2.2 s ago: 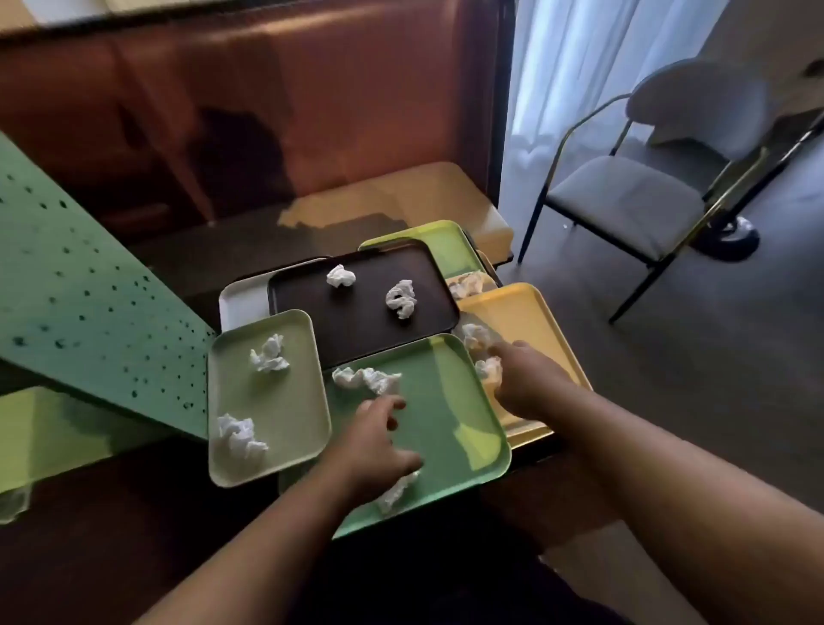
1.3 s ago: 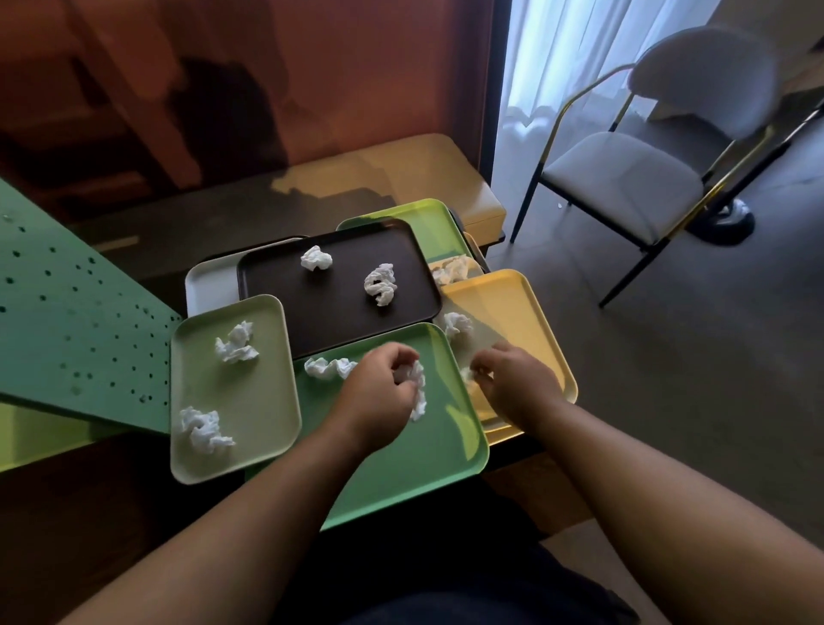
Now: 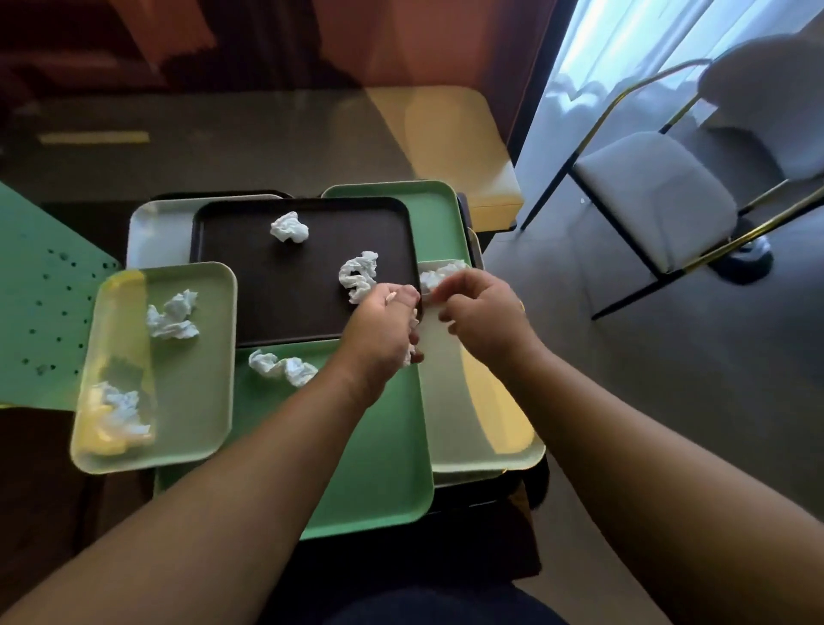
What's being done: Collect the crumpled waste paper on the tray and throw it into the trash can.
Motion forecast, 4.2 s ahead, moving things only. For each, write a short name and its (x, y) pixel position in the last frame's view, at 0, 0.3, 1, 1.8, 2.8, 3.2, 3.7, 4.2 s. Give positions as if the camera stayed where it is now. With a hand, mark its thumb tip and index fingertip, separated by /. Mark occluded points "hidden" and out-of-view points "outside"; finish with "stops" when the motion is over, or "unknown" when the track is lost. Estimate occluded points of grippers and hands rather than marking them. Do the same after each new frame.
crumpled white paper wad: (407, 338) (365, 305) (229, 353) (236, 340) (204, 308) (106, 384) (18, 467) outside
long crumpled white tissue: (283, 367) (283, 367) (305, 378) hidden hidden hidden hidden hidden
crumpled white tissue: (120, 411) (120, 411) (120, 411) (120, 411) (120, 411) (116, 403) (111, 393) (105, 382)
left hand: (408, 286)/(420, 299) (378, 317)/(386, 300) (261, 340)/(260, 324) (252, 300)/(258, 320) (211, 272)/(209, 286) (123, 301)/(186, 328) (60, 415)/(70, 411) (14, 439)/(18, 445)
right hand: (449, 305)/(432, 296) (455, 300)/(430, 287) (323, 379)/(296, 375) (339, 292)/(344, 254) (285, 250)/(279, 246) (136, 360)/(104, 362) (162, 341)/(161, 342) (89, 388)/(85, 374)

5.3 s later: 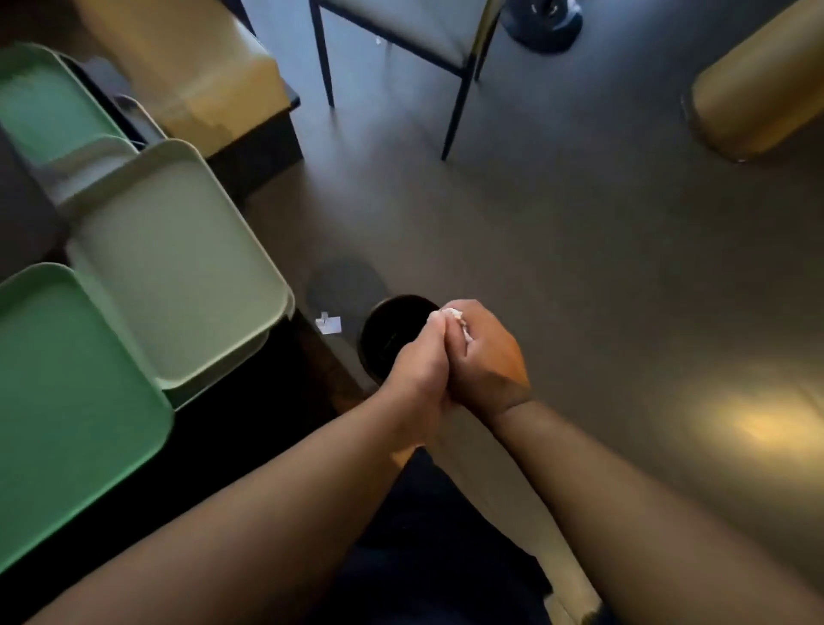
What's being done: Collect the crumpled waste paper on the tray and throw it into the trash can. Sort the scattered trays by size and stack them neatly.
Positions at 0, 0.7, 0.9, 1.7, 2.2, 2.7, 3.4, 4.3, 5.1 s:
crumpled white paper wad: (457, 322) (419, 333) hidden hidden hidden hidden hidden hidden hidden
small beige tray: (178, 264) (178, 264) (178, 264) (199, 249) outside outside outside (18, 457) outside
medium green tray: (62, 406) (62, 406) (62, 406) (62, 406) (62, 406) (62, 406) (62, 406) (46, 436) outside
medium dark brown tray: (23, 213) (23, 213) (23, 213) (23, 213) (23, 213) (23, 213) (23, 213) (23, 213) (71, 338)
left hand: (446, 316)/(472, 335) (386, 266)/(393, 288) (378, 254)/(399, 274) (127, 271)/(130, 254) outside outside outside outside outside
right hand: (447, 316)/(436, 322) (433, 290)/(445, 298) (436, 271)/(428, 296) (256, 212)/(259, 217) outside outside outside (91, 375)/(120, 329) outside/(31, 135)

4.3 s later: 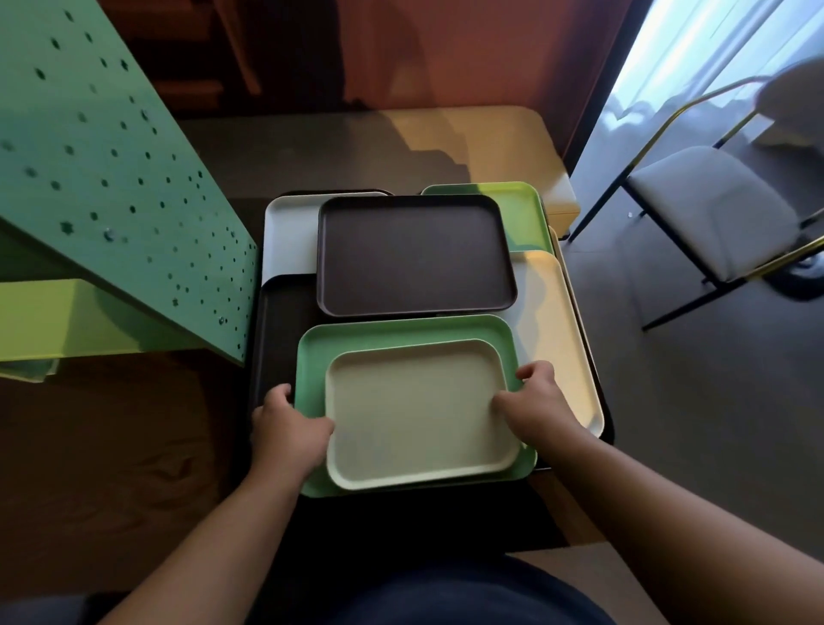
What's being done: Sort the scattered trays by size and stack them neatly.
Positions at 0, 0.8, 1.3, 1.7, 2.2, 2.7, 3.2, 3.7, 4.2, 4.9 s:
small beige tray: (420, 412) (423, 259) (424, 244) (506, 310) (477, 288) (465, 335) (511, 308) (441, 298) (468, 291) (531, 332)
medium green tray: (415, 402) (416, 260) (423, 251) (486, 304) (473, 281) (471, 324) (514, 301) (448, 291) (472, 279) (515, 315)
medium dark brown tray: (415, 255) (410, 317) hidden hidden hidden hidden hidden hidden hidden hidden
medium white tray: (551, 335) (551, 335) (551, 335) (551, 335) (551, 335) (584, 304) (624, 403) (496, 388) hidden hidden
medium green tray: (512, 213) (512, 213) (512, 213) (512, 213) (512, 213) (512, 213) (512, 213) (523, 260) (557, 263) hidden
left hand: (333, 426)/(290, 389) (353, 264)/(332, 260) (330, 251)/(296, 244) (384, 296)/(389, 300) (454, 320)/(430, 293) (427, 351)/(427, 326) (477, 309)/(454, 259) (401, 288)/(406, 280) (423, 276)/(424, 268) (476, 298)/(452, 297)
right hand: (501, 397)/(519, 375) (487, 250)/(509, 233) (501, 270)/(508, 253) (581, 353)/(578, 328) (618, 341)/(597, 353) (589, 341)/(587, 340) (596, 327)/(588, 319) (552, 294)/(564, 286) (573, 303)/(569, 291) (593, 313)/(584, 314)

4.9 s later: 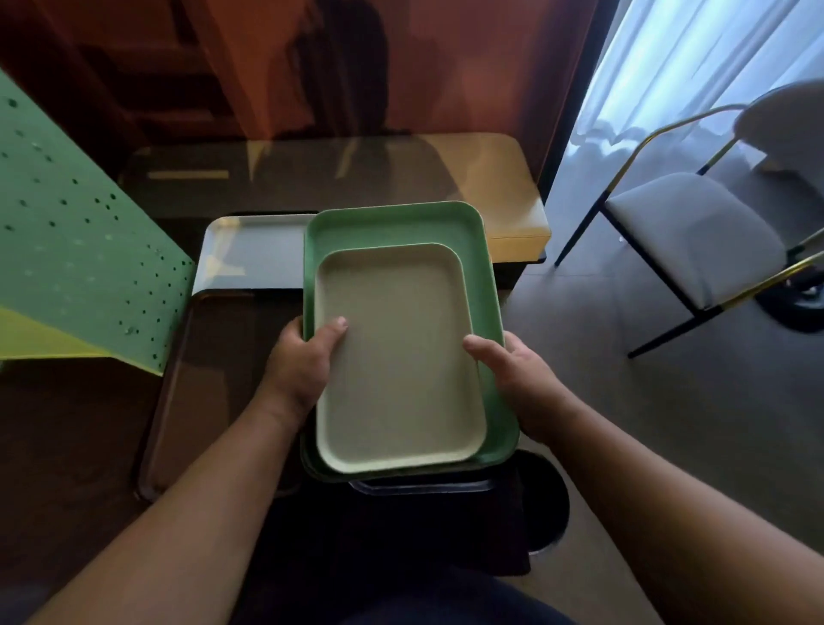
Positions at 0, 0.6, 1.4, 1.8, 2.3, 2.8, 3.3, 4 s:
small beige tray: (398, 356) (249, 416) (229, 416) (252, 369) (320, 348) (357, 356) (349, 335) (400, 318)
medium green tray: (406, 338) (250, 399) (230, 398) (249, 352) (308, 331) (344, 340) (338, 323) (388, 303)
medium white tray: (251, 254) (251, 254) (251, 254) (251, 254) (251, 254) (253, 301) (238, 310) hidden
left hand: (346, 321)/(340, 319) (191, 396)/(190, 394) (157, 390)/(153, 362) (194, 363)/(190, 351) (183, 270)/(244, 322) (191, 367)/(170, 343) (177, 361)/(182, 344) (284, 288)/(338, 323)
right hand: (465, 338)/(466, 339) (304, 390)/(325, 388) (278, 405)/(297, 398) (281, 365)/(315, 343) (337, 356)/(357, 343) (380, 366)/(398, 347) (381, 346)/(395, 334) (453, 335)/(472, 279)

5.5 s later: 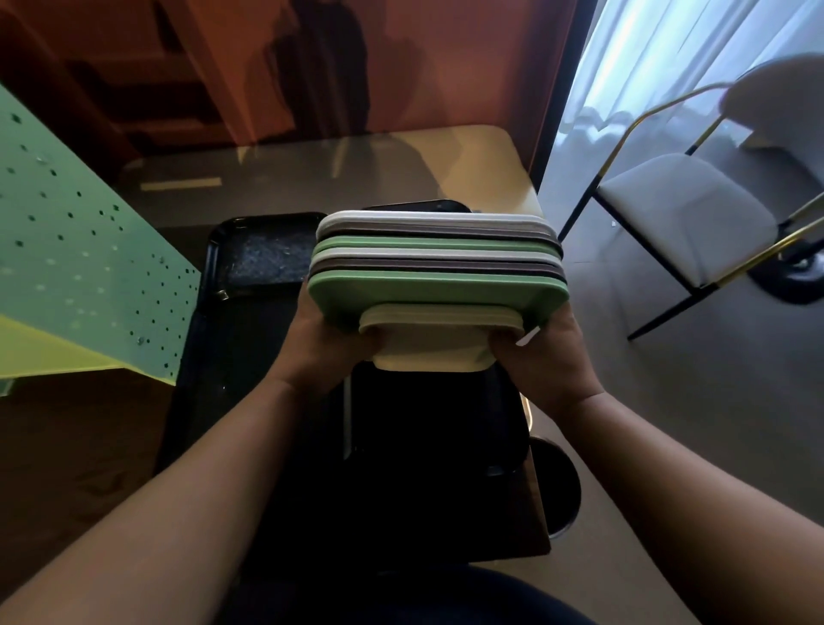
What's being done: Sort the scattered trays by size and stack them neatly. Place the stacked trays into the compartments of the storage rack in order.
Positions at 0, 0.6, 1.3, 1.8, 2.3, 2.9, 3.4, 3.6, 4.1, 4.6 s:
small beige tray: (438, 338) (434, 308) outside hidden hidden hidden hidden hidden hidden hidden
medium green tray: (438, 291) (435, 229) outside hidden hidden outside outside outside hidden hidden
medium dark brown tray: (438, 267) hidden hidden hidden hidden outside outside hidden hidden hidden
medium white tray: (438, 255) (436, 185) outside hidden hidden outside outside hidden hidden hidden
medium green tray: (438, 244) (436, 177) outside hidden outside outside hidden hidden hidden hidden
medium dark brown tray: (438, 233) hidden hidden hidden hidden outside outside hidden hidden hidden
medium white tray: (438, 220) (435, 166) outside hidden hidden outside outside hidden hidden hidden
large black tray: (438, 419) (438, 419) (438, 419) (438, 419) (438, 419) (438, 419) (438, 419) (438, 419) (428, 366) (433, 365)
left hand: (386, 335)/(358, 275) (382, 298)/(341, 243) unknown
right hand: (496, 331)/(519, 275) (483, 283)/(493, 244) unknown

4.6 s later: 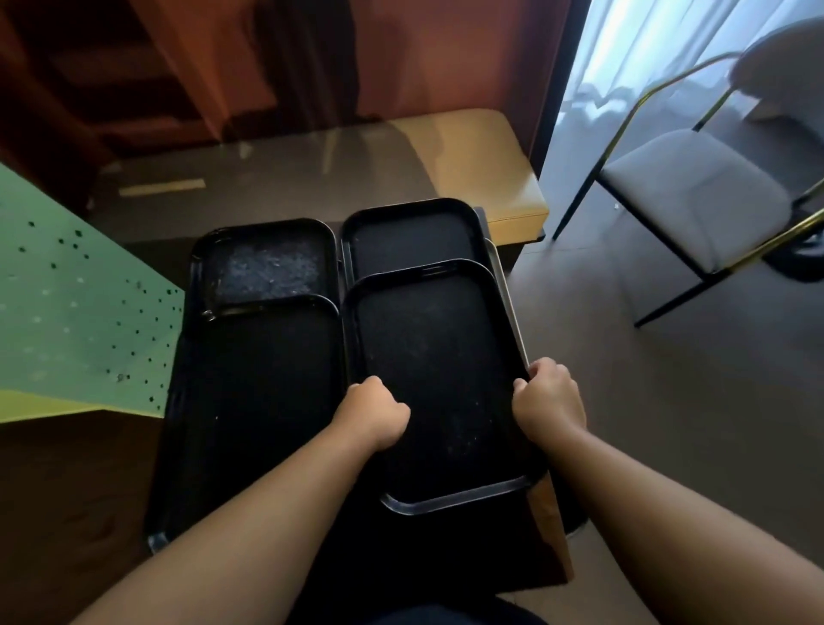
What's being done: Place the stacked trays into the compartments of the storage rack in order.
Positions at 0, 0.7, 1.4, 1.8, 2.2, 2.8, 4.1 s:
large black tray: (440, 383) (425, 297) (371, 354) (284, 415) (279, 418) (280, 338) (285, 325)
left hand: (398, 404)/(376, 387) (389, 352)/(374, 322) (264, 369)/(253, 359) (164, 452)/(160, 445) (152, 465)/(148, 433) (206, 407)/(163, 370) (228, 375)/(191, 353)
right hand: (521, 377)/(531, 374) (490, 302)/(502, 291) (440, 352)/(434, 351) (346, 416)/(345, 407) (330, 402)/(350, 405) (334, 309)/(331, 327) (317, 308)/(325, 312)

